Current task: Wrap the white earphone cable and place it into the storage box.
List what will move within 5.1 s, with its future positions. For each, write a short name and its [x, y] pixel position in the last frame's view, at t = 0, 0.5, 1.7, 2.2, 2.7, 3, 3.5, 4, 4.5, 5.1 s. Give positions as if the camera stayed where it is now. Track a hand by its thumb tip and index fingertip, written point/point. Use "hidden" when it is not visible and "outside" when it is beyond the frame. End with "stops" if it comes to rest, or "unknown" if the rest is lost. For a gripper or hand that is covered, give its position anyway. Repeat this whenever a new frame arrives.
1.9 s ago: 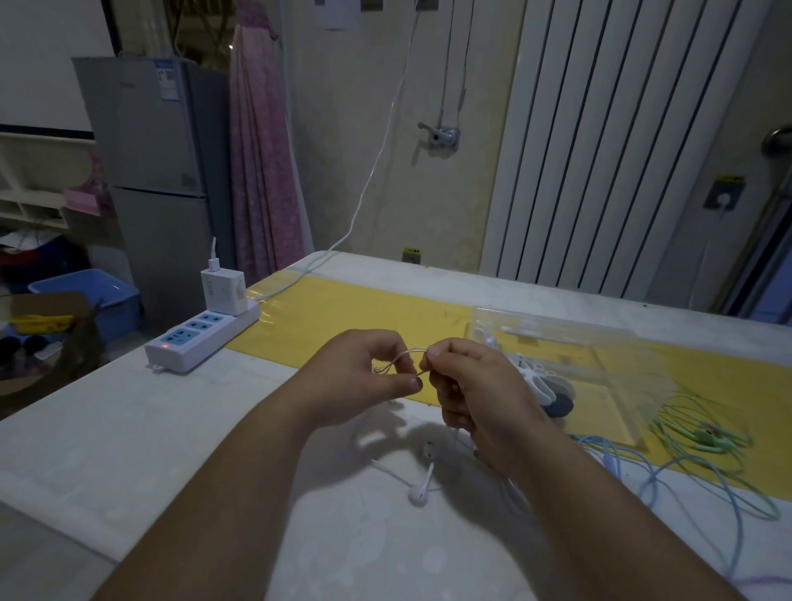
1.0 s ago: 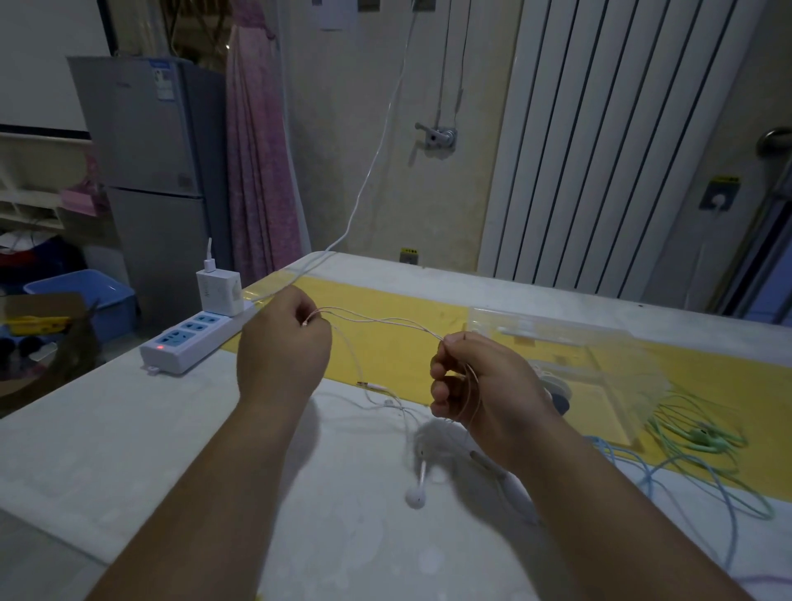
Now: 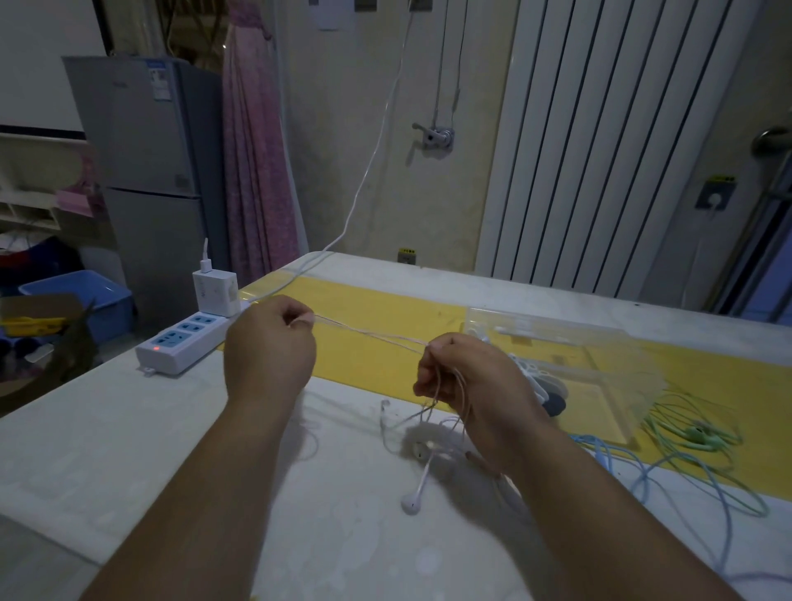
white earphones: [398, 344] [418, 365] [404, 348] [399, 352] [399, 343] [397, 359] [392, 343] [394, 352] [392, 341] [412, 331]
left hand: [299, 313]/[315, 314] [356, 378]/[374, 293] [349, 314]/[345, 324] [333, 309]/[331, 320] [336, 309]/[334, 319] [341, 308]/[337, 319] [362, 314]/[364, 320] [364, 310]/[362, 317] [328, 294]/[327, 304] [395, 380]/[379, 385]
right hand: [428, 349]/[423, 365] [430, 346]/[423, 364] [427, 352]/[424, 373] [417, 361]/[413, 374] [429, 348]/[420, 363] [427, 370]/[443, 391] [425, 348]/[423, 374] [401, 354]/[405, 378] [428, 348]/[422, 349] [458, 330]/[457, 350]

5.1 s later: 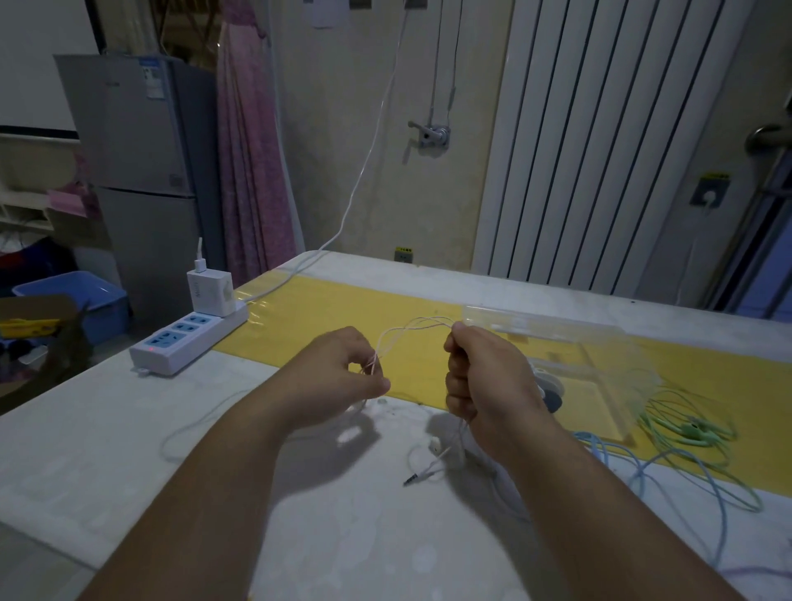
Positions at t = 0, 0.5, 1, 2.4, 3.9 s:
white earphones: [408, 330] [405, 312] [390, 314] [382, 350] [380, 320]
left hand: [391, 379]/[376, 384] [381, 354]/[378, 349] [373, 325]/[370, 322] [321, 309]/[331, 308] [235, 255]/[293, 247]
right hand: [454, 328]/[454, 348] [449, 347]/[454, 348] [435, 325]/[426, 354] [408, 368]/[401, 388] [419, 335]/[425, 357]

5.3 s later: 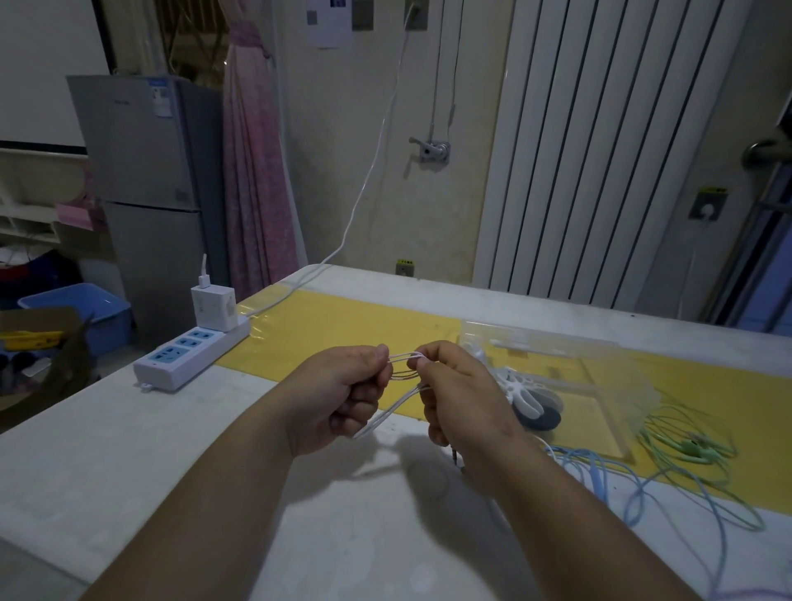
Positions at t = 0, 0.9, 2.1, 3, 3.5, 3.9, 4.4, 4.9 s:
white earphones: [402, 378] [422, 375] [381, 368] [452, 477] [462, 489] [511, 499] [555, 490] [544, 532]
left hand: [389, 348]/[382, 379] [392, 357]/[393, 363] [354, 337]/[357, 331] [424, 444]/[436, 440] [444, 443]/[419, 435] [472, 437]/[477, 445] [513, 435]/[512, 435] [476, 432]/[495, 441]
right hand: [417, 358]/[409, 370] [458, 324]/[460, 367] [407, 368]/[405, 398] [455, 468]/[444, 449] [467, 473]/[460, 460] [499, 472]/[491, 455] [520, 503]/[530, 509] [549, 449]/[523, 443]

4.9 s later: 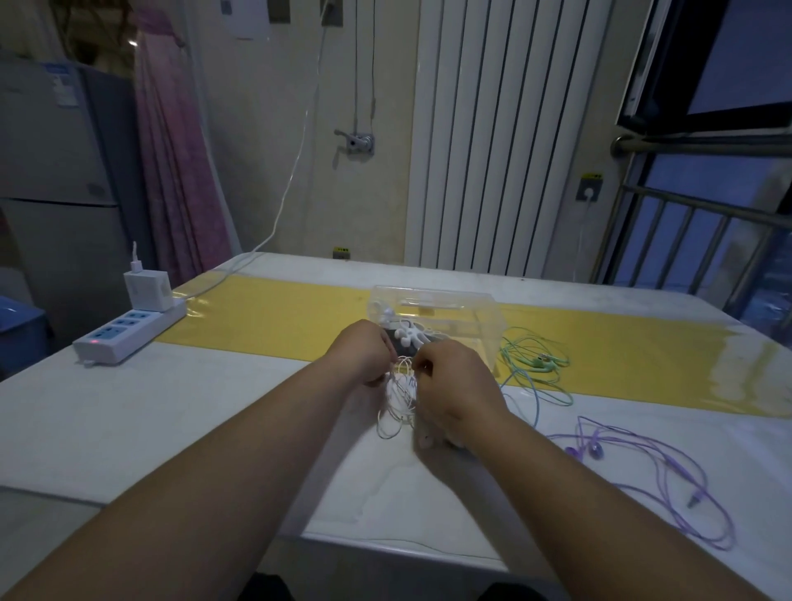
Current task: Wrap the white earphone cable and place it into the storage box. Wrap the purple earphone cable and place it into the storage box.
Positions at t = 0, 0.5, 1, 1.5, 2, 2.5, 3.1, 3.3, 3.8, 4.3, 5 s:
white earphones: [398, 394] [427, 410] stops
purple earphones: [646, 473] [646, 473] [646, 473] [587, 457] [587, 448] [597, 422] [544, 345] [491, 322] [351, 327] [309, 367] [306, 367]
left hand: [382, 366]/[394, 369] [432, 349]/[443, 348] [576, 392]/[589, 388] [582, 438]/[575, 421] [600, 434]/[591, 413] [610, 433]/[620, 420] [559, 330]/[564, 335] [484, 294]/[487, 299] [324, 304]/[331, 304] [293, 337]/[299, 321] [257, 317]/[271, 305]
right hand: [427, 365]/[411, 365] [463, 346]/[453, 350] [613, 396]/[598, 392] [670, 465]/[676, 466] [663, 474]/[669, 472] [669, 414]/[652, 419] [594, 307]/[574, 314] [512, 278]/[497, 288] [353, 299]/[344, 308] [329, 345]/[327, 321] [334, 318]/[330, 305]

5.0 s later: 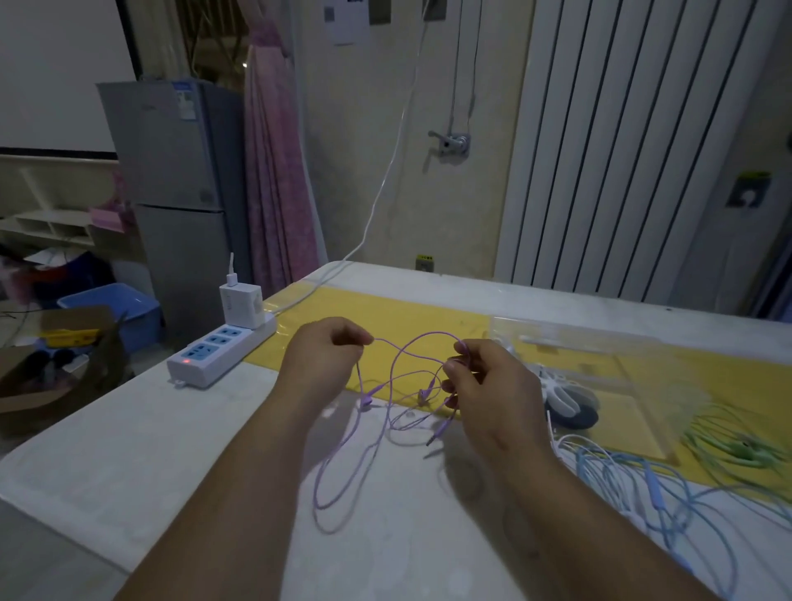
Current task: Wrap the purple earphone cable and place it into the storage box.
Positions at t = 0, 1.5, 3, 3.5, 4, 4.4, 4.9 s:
purple earphones: [394, 397] [391, 398] [402, 396] [412, 388] [425, 399] [431, 394] [406, 387]
left hand: [354, 349]/[371, 337] [368, 324]/[383, 323] [356, 326]/[370, 330] [350, 329]/[357, 330] [381, 357]/[391, 322] [415, 349]/[412, 359] [378, 324]/[373, 346]
right hand: [448, 361]/[446, 346] [447, 389]/[431, 361] [479, 348]/[456, 333] [510, 335]/[489, 324] [489, 344]/[468, 341] [516, 337]/[494, 330] [479, 340]/[465, 349]

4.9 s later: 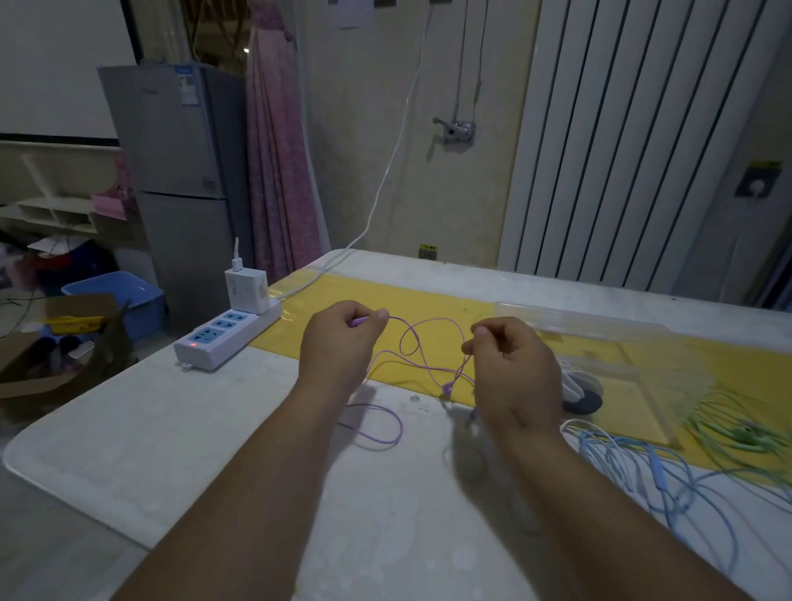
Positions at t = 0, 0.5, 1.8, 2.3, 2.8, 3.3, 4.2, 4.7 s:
purple earphones: [411, 369] [401, 380] [408, 377] [393, 382] stops
left hand: [383, 308]/[378, 330] [380, 310]/[387, 323] [368, 292]/[372, 310] [375, 297]/[377, 314] [374, 297]/[376, 315] [373, 296]/[374, 314] [366, 296]/[366, 318] [363, 289]/[368, 305]
right hand: [485, 324]/[470, 332] [440, 318]/[442, 327] [472, 330]/[458, 323] [413, 404]/[416, 409] [408, 430]/[406, 411] [429, 400]/[415, 395] [461, 358]/[448, 347] [443, 383]/[441, 399]

